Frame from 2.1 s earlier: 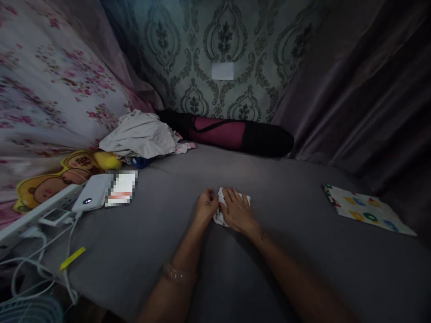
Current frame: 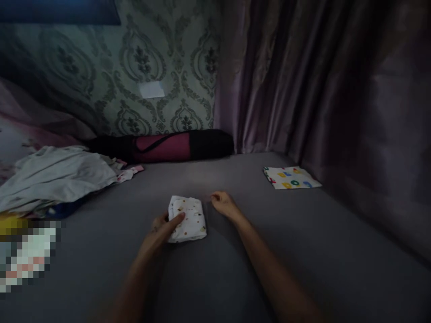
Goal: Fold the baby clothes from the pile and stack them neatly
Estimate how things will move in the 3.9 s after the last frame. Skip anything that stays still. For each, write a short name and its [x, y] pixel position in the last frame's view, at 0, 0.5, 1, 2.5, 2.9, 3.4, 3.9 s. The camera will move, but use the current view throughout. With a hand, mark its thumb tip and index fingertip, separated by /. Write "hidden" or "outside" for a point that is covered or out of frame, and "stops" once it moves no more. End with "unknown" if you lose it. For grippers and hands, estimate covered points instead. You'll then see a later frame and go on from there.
small white dotted baby garment: [187, 219] [177, 196] [190, 211] [197, 214] [200, 215] [196, 219] [194, 221]
left hand: [185, 213]/[181, 214] [179, 203]/[175, 196] [202, 212]/[205, 205] [194, 198]/[192, 190] [195, 210]/[189, 201] [191, 213]/[186, 211] [192, 217]/[191, 206]
right hand: [211, 199]/[206, 199] [215, 198]/[214, 201] [216, 195]/[214, 199] [216, 200]/[216, 202] [213, 203]/[215, 208] [201, 216]/[210, 217] [202, 210]/[207, 214]

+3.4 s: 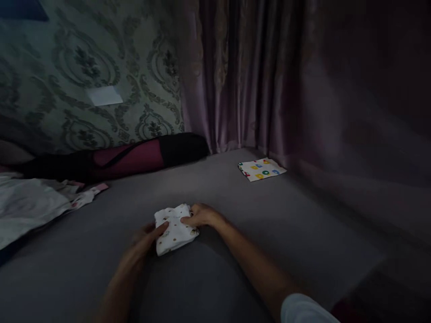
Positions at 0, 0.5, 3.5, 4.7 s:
small white dotted baby garment: [175, 228] [170, 233] [264, 164] hidden
left hand: [169, 223]/[164, 222] [170, 227]/[168, 216] [176, 234]/[177, 223] [147, 239]/[154, 233]
right hand: [180, 224]/[190, 223] [180, 217]/[186, 220] [257, 169]/[258, 164] [199, 212]/[199, 202]

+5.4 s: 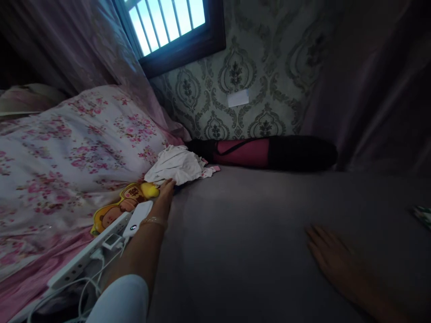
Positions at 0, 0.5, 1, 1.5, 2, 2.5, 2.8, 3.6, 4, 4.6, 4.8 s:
white long-sleeved baby shirt: [176, 167] [178, 164] [215, 176] [276, 211] [278, 212] [268, 208] [271, 210] [283, 219] [294, 226] [293, 231] [290, 233]
right hand: [311, 248]/[306, 232] [310, 247]/[306, 231] [310, 245]/[306, 230] [322, 228]/[316, 217] [283, 230]/[268, 216] [288, 219]/[281, 208] [303, 216]/[292, 209] [318, 221]/[311, 219] [339, 217]/[333, 215] [340, 228]/[330, 224] [341, 229]/[329, 217]

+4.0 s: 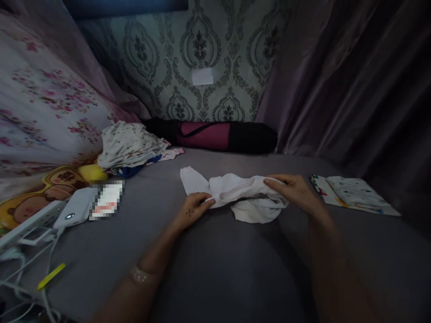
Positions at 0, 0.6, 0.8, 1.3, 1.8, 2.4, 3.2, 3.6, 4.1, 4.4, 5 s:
white long-sleeved baby shirt: [237, 191] [236, 195] [233, 196] [239, 181] [246, 154] [253, 149] [249, 146] [257, 139] [273, 149] [302, 247] [233, 241]
left hand: [214, 201]/[215, 203] [210, 198]/[208, 196] [210, 205]/[208, 205] [203, 156]/[201, 157] [208, 108]/[204, 112] [231, 102]/[224, 105] [228, 103]/[219, 108] [224, 98]/[220, 103] [207, 80]/[212, 74] [163, 85]/[177, 57] [210, 181]/[211, 182]
right hand: [264, 180]/[263, 180] [264, 188]/[260, 187] [266, 189]/[260, 182] [281, 159]/[275, 159] [305, 109]/[298, 113] [284, 112]/[282, 118] [288, 105]/[286, 111] [296, 100]/[290, 105] [358, 83]/[342, 79] outside [263, 185]/[262, 183]

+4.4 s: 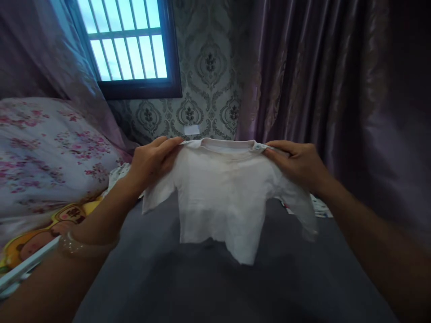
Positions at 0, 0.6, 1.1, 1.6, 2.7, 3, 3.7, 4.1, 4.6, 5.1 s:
white long-sleeved baby shirt: [222, 197] [220, 254] [220, 259] [215, 240] [218, 237] [216, 236] [221, 229] [218, 224] [218, 222] [217, 221]
left hand: [178, 152]/[183, 141] [199, 203]/[200, 205] [198, 205]/[199, 205] [196, 197]/[198, 196] [205, 198]/[203, 191] [158, 209]/[155, 210] [180, 219]/[175, 220] [174, 217]/[171, 219] unknown
right hand: [267, 152]/[263, 147] [238, 202]/[239, 202] [235, 206]/[236, 207] [232, 199]/[233, 199] [223, 205]/[225, 198] [219, 202]/[218, 193] [188, 205]/[190, 200] stops

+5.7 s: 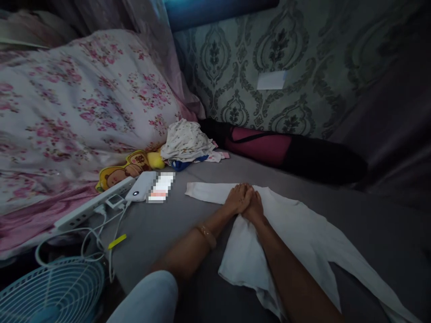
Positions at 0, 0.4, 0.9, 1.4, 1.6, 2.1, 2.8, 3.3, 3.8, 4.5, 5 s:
white long-sleeved baby shirt: [279, 240] [279, 240] [279, 240] [279, 240] [279, 240] [284, 258] [278, 253] [273, 252] [273, 252] [276, 253] [273, 250]
left hand: [251, 191]/[247, 186] [230, 193]/[223, 184] [203, 190]/[197, 181] unknown
right hand: [239, 200]/[241, 186] [240, 194]/[243, 185] [240, 194]/[243, 185] [263, 195]/[262, 185] [323, 226]/[312, 220] outside outside [423, 290]/[410, 295] [346, 231]/[339, 232] [426, 306]/outside outside

